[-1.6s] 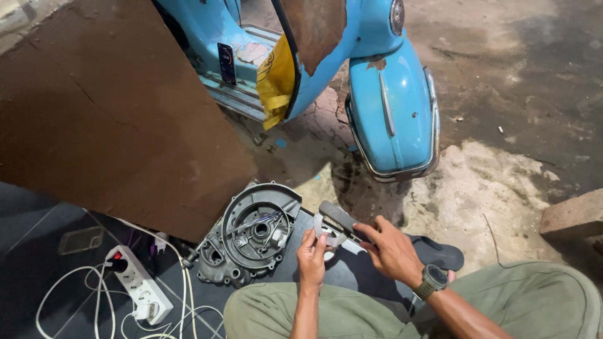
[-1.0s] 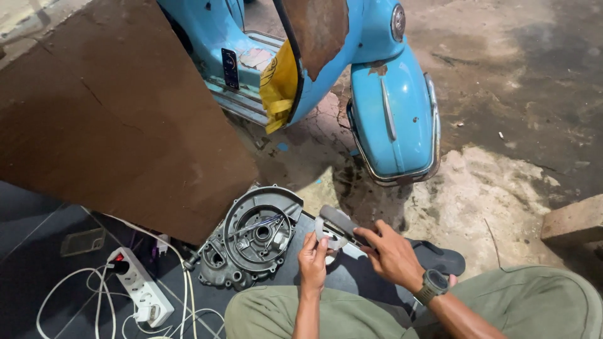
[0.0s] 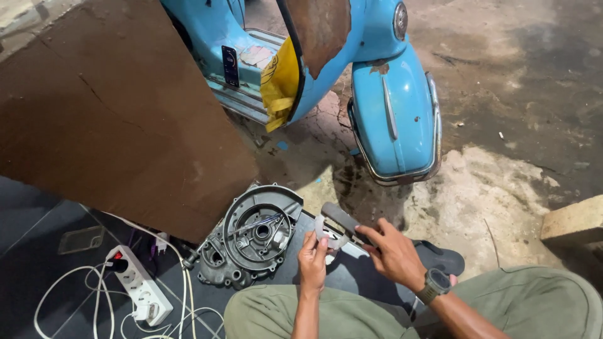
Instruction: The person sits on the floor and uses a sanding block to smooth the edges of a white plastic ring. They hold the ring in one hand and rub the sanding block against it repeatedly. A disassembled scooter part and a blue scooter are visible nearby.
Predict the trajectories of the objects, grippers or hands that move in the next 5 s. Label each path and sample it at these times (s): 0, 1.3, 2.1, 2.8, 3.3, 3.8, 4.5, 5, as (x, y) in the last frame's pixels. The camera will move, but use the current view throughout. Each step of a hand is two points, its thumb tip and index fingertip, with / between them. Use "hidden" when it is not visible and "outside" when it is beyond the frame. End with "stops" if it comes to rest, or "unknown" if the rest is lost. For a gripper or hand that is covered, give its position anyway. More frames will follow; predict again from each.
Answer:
left hand: (326, 241)/(331, 235) (325, 239)/(322, 226) (321, 236)/(322, 225) (325, 241)/(329, 235) (327, 240)/(332, 233) stops

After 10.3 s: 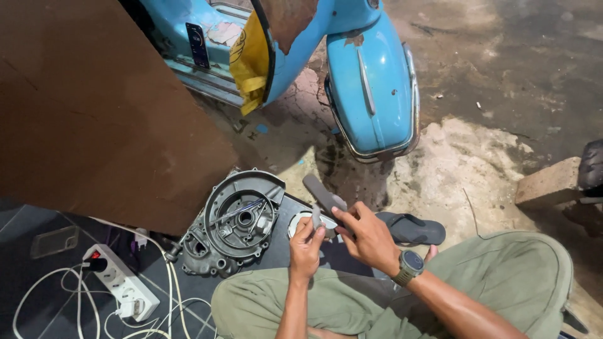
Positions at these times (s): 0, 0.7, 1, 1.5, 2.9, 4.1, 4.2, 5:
white plastic ring: (328, 214) (326, 213) (327, 212) (326, 213) (327, 213) (313, 209) stops
flat gray sanding block: (329, 202) (339, 193) (326, 203) (326, 201) (327, 200) (346, 187) (344, 187) (330, 198)
left hand: (323, 229)/(321, 212) (321, 227)/(316, 209) (322, 227)/(319, 211) (321, 228)/(316, 211) (321, 229)/(318, 213) (307, 225)/(302, 210) stops
right hand: (339, 230)/(334, 214) (345, 221)/(340, 201) (336, 227)/(330, 210) (336, 228)/(331, 212) (335, 227)/(331, 212) (351, 213)/(347, 194) (350, 213)/(345, 195) (343, 220)/(336, 207)

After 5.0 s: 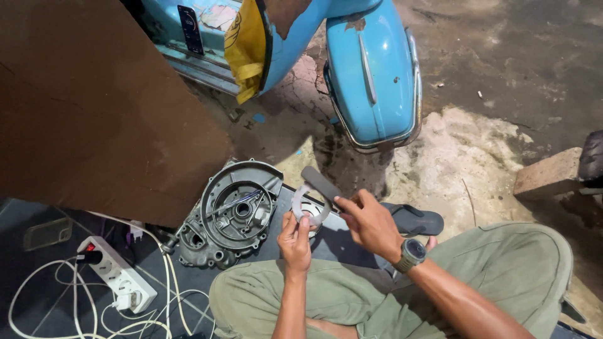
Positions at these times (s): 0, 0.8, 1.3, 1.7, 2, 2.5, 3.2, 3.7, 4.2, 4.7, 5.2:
white plastic ring: (311, 203) (305, 203) (306, 200) (308, 201) (308, 200) (309, 200) (299, 199) (308, 202) (313, 203) (304, 201) (310, 203)
flat gray sanding block: (331, 191) (331, 197) (351, 198) (349, 199) (348, 200) (349, 199) (366, 183) (355, 194) (348, 199) (364, 186) (360, 192)
left hand: (306, 218)/(302, 204) (301, 217)/(295, 203) (303, 217)/(297, 203) (306, 217)/(301, 203) (306, 218)/(303, 205) (307, 218)/(305, 206) (293, 215)/(289, 202) (304, 216)/(301, 204) (307, 216)/(306, 204) (296, 216)/(295, 204) (303, 215)/(304, 205)
right hand: (343, 214)/(336, 200) (349, 214)/(345, 187) (363, 199)/(354, 187) (357, 202)/(351, 187) (356, 201)/(350, 189) (358, 200)/(351, 189) (377, 191)/(370, 176) (369, 195)/(356, 186) (363, 198)/(350, 189) (376, 190)/(366, 178) (370, 193)/(359, 184)

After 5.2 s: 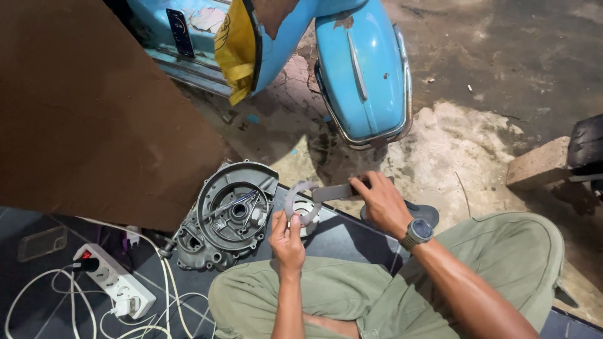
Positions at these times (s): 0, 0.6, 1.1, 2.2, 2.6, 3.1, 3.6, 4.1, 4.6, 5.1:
flat gray sanding block: (352, 189) (352, 189) (349, 192) (350, 189) (362, 177) (352, 194) (355, 191) (353, 190) (347, 195) (359, 184)
left hand: (297, 215)/(297, 205) (298, 217)/(298, 206) (300, 217)/(291, 202) (297, 215)/(297, 207) (286, 213)/(288, 204) (291, 213)/(291, 202) (303, 219)/(295, 199) (299, 216)/(290, 195) (298, 214)/(297, 206) (293, 214)/(294, 205)
right hand: (362, 189)/(351, 181) (361, 185)/(350, 179) (364, 190)/(347, 183) (360, 185)/(346, 178) (375, 179)/(365, 166) (365, 190)/(349, 185) (370, 188)/(353, 182) (365, 187)/(350, 182) (358, 194)/(344, 187) (371, 183)/(356, 177)

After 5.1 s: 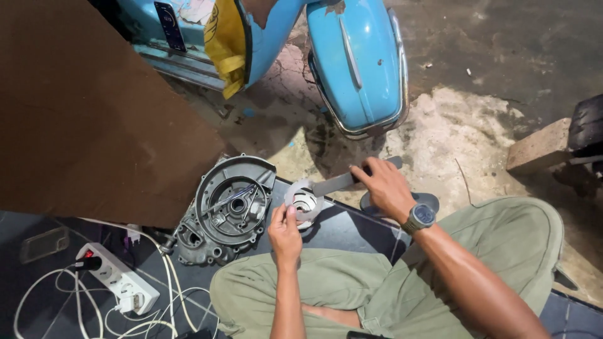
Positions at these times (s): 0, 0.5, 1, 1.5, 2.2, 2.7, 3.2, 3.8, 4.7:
white plastic ring: (304, 200) (300, 202) (301, 201) (305, 196) (305, 196) (309, 194) (311, 194) stops
flat gray sanding block: (356, 177) (371, 165) (346, 186) (354, 177) (356, 178) (352, 184) (358, 181) (358, 183) (349, 192)
left hand: (291, 208)/(292, 200) (286, 209)/(288, 203) (309, 213)/(291, 199) (308, 211)/(291, 193) (308, 212)/(291, 198) (308, 210)/(293, 197) (306, 211)/(300, 201) (314, 216)/(305, 196) (309, 211)/(306, 198)
right hand: (368, 175)/(353, 169) (381, 165)/(368, 158) (354, 186)/(343, 178) (369, 176)/(352, 169) (370, 176)/(355, 170) (365, 180)/(350, 176) (369, 186)/(355, 171) (369, 186)/(355, 172) (362, 196)/(350, 183)

